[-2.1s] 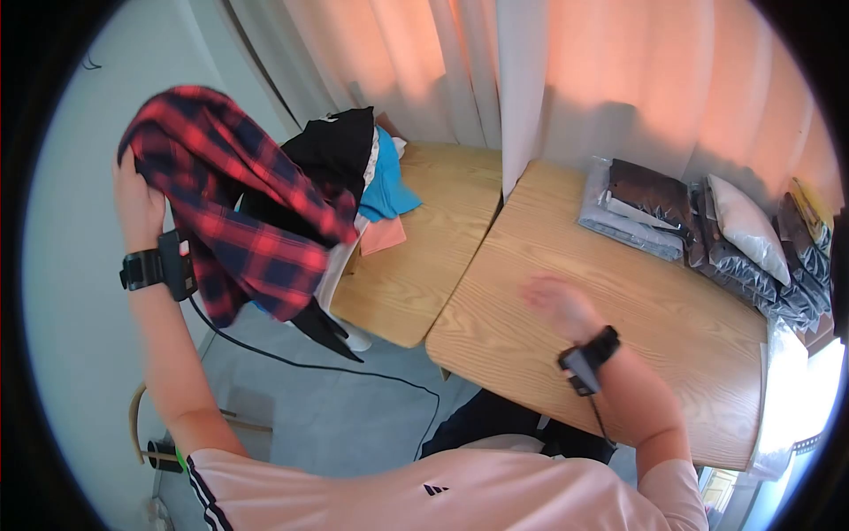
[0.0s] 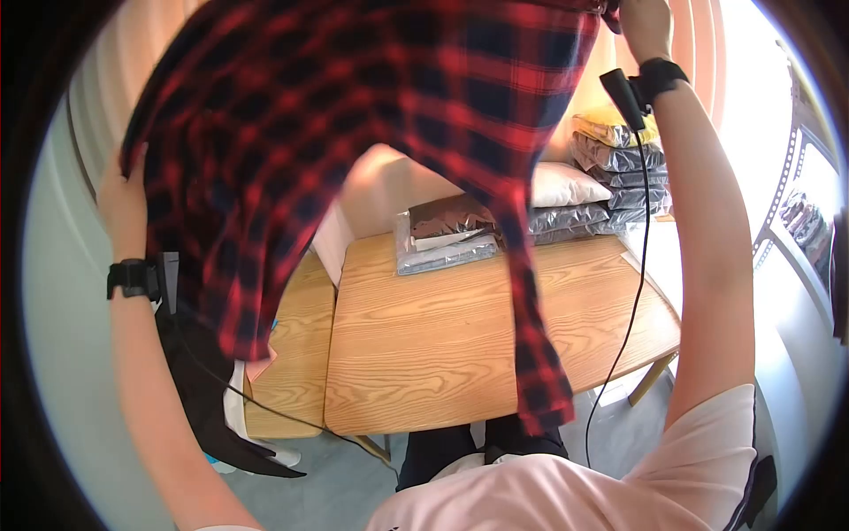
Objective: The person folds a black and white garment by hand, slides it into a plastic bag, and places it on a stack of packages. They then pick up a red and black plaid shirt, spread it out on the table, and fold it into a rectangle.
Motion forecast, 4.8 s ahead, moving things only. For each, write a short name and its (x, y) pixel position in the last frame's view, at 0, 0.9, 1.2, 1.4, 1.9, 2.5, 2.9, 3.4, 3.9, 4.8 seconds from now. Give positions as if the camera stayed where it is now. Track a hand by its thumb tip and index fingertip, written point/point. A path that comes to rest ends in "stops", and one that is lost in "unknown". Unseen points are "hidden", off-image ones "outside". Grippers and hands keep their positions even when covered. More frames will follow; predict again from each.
red and black plaid shirt: (358, 93) (443, 315) (446, 330) (443, 330) (443, 339) (448, 371) (443, 376) (472, 341) (474, 334) (454, 297)
left hand: (145, 152)/(137, 144) (312, 383)/(323, 370) (328, 407)/(332, 387) (327, 342)/(324, 328) (324, 288)/(322, 286) (319, 340)/(321, 323) (341, 355)/(346, 335) (325, 360)/(325, 344) (300, 338)/(302, 322) (303, 268)/(285, 247)
right hand: outside (605, 304)/(592, 301) (625, 277)/(622, 280) (580, 259)/(578, 259) (537, 253)/(533, 246) (515, 299)/(517, 290) (527, 312)/(535, 304) (624, 205)/(625, 211) (616, 262)/(624, 264) (515, 203)/(507, 194)

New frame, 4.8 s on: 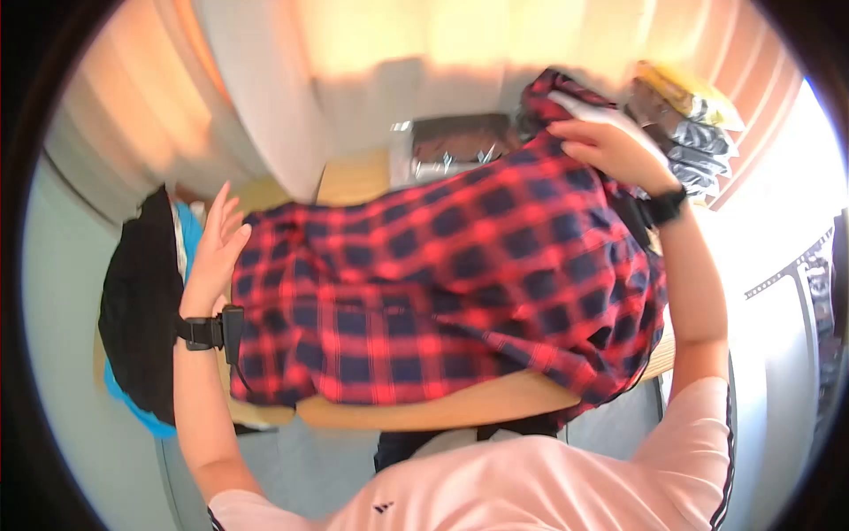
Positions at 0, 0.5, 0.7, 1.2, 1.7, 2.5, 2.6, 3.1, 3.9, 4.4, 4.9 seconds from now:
red and black plaid shirt: (458, 285) (424, 295) (441, 294) (497, 351) (467, 322) (510, 332) (512, 333) (494, 336) (402, 390) (379, 396) (394, 319)
left hand: (237, 224)/(217, 192) (252, 328)/(252, 292) (249, 336)/(253, 314) (177, 438)/(162, 427) (218, 458)/(210, 446) (215, 441)/(209, 429) (216, 440)/(210, 429) (222, 445)/(215, 432) (191, 467)/(190, 461) (187, 444)/(184, 434) (221, 352)/(212, 342)
right hand: (572, 151)/(558, 132) (543, 384)/(538, 349) (565, 375)/(558, 349) (643, 379)/(644, 360) (665, 376)/(657, 374) (666, 358)/(660, 353) (666, 361)/(660, 352) (616, 396)/(617, 373) (725, 351)/(713, 342) (720, 366)/(713, 341) (645, 273)/(633, 272)

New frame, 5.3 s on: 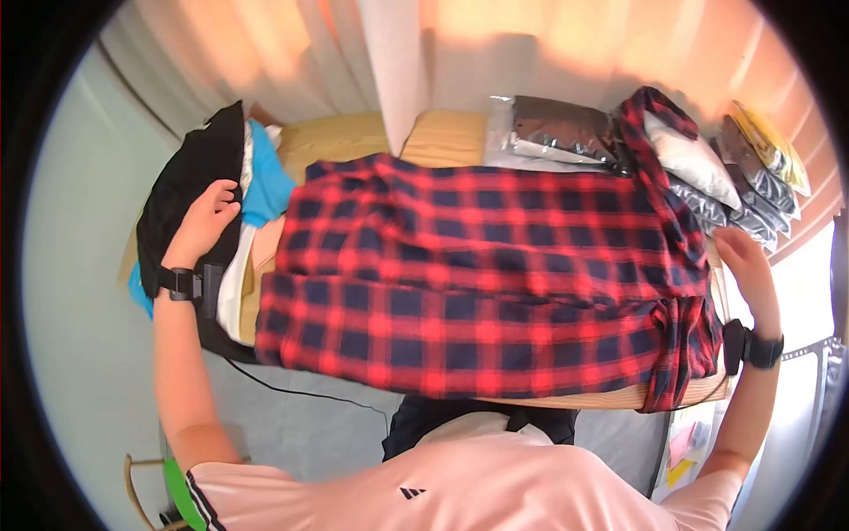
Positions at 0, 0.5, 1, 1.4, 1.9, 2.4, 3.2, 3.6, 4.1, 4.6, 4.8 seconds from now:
red and black plaid shirt: (497, 279) (477, 272) (456, 260) (464, 264) (446, 281) (440, 290) (462, 295) (562, 293) (585, 293) (664, 295) (647, 271)
left hand: (236, 208)/(236, 186) (308, 176)/(315, 159) (276, 144)/(278, 142) (302, 141)/(295, 139) (225, 186)/(225, 173) (237, 348)/(250, 355) (229, 345)/(225, 340) (276, 323)/(250, 294) (639, 356)/(657, 322) (694, 362)/(690, 352) (704, 325)/(700, 317)
right hand: (717, 244)/(714, 236) (630, 193)/(621, 176) (643, 192)/(645, 179) (640, 181)/(643, 173) (635, 193)/(631, 172) (587, 420)/(582, 372) (567, 418)/(568, 388) (663, 398)/(668, 385) (658, 424)/(660, 410) (719, 394)/(717, 381) (731, 348)/(726, 343)

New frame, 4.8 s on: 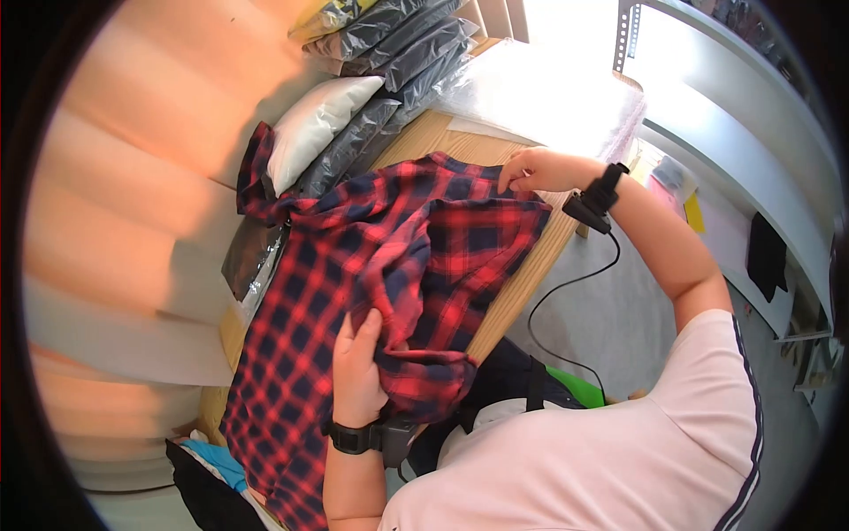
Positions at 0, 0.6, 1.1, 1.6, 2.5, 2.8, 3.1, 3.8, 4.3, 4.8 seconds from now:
red and black plaid shirt: (352, 285) (382, 284) (370, 333) (348, 365) (339, 366) (340, 364) (341, 345) (376, 299) stops
left hand: (371, 310)/(378, 293) (301, 293)/(320, 283) (262, 400)/(257, 386) (288, 497)/(274, 487) (289, 458)/(282, 455) (285, 454)/(277, 449) (252, 449)/(235, 422) (343, 292)/(339, 300) (248, 296)/(239, 310) (238, 318)/(234, 312)
right hand: (513, 187)/(506, 190) (511, 181)/(516, 190) (515, 197)/(516, 188) (525, 195)/(532, 188) (395, 237)/(392, 228) (408, 208)/(413, 208) (478, 170)/(477, 171) (522, 157)/(523, 187) (519, 180)/(527, 186) (527, 195)/(538, 192)

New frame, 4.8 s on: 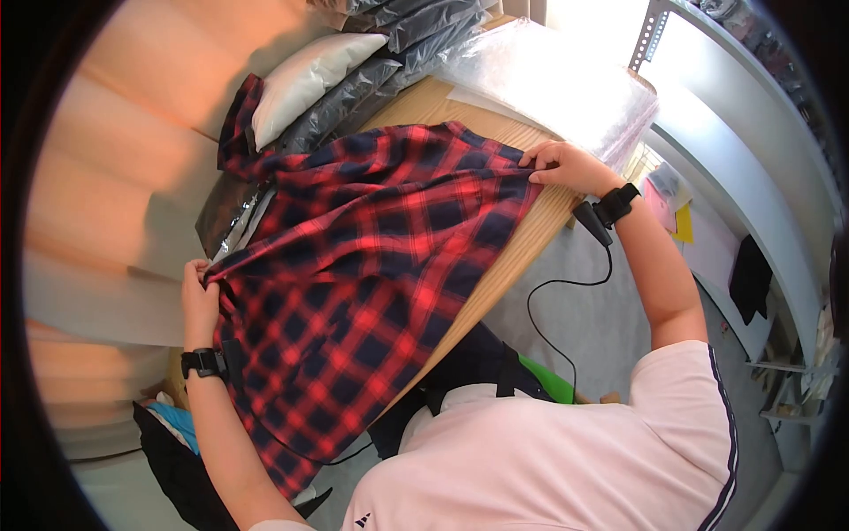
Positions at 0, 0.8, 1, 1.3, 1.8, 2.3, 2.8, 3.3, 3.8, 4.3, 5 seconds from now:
red and black plaid shirt: (365, 272) (348, 295) (349, 298) (355, 300) (352, 305) (357, 301) (379, 296) (374, 282) (366, 291) (358, 290) (364, 302)
left hand: (211, 279)/(206, 272) (171, 368)/(164, 334) (264, 443)/(263, 421) (229, 447)/(219, 433) (275, 460)/(272, 454) (290, 475)/(282, 457) (330, 297)/(333, 293) (358, 256)/(357, 270) (333, 282)/(339, 296) (213, 399)/(215, 397) (310, 450)/(283, 426)
right hand: (536, 183)/(548, 181) (539, 179)/(550, 173) (540, 177)/(546, 173) (540, 176)/(533, 171) (540, 180)/(542, 173) (542, 180)/(543, 175) (543, 183)/(533, 175) (547, 185)/(544, 180) (547, 183)/(544, 180) (551, 179)/(545, 176) (368, 352)/(330, 318)

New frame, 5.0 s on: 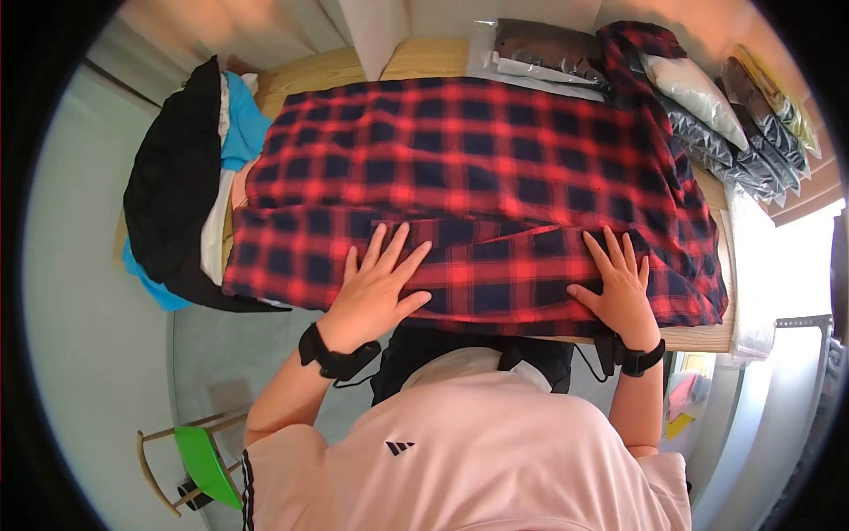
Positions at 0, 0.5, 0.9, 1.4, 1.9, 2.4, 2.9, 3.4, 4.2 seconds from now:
red and black plaid shirt: (471, 206) (471, 206) (471, 206) (471, 206) (471, 206) (463, 187) (407, 188) (420, 245) (455, 240)
left hand: (418, 297)/(420, 247) (408, 306)/(407, 247) (408, 315)/(409, 252) (326, 254)/(339, 218) (275, 107)/(278, 89) (300, 101)/(314, 84) (243, 104)/(250, 94) (230, 245)/(234, 241) (273, 157)/(269, 161)
right hand: (580, 288)/(594, 236) (624, 294)/(649, 255) (672, 302)/(691, 268) (725, 266)/(735, 241) (633, 94)/(645, 72) (634, 99)/(638, 88) (750, 112)/(752, 110) (742, 244)/(731, 226) (725, 267)/(715, 266)

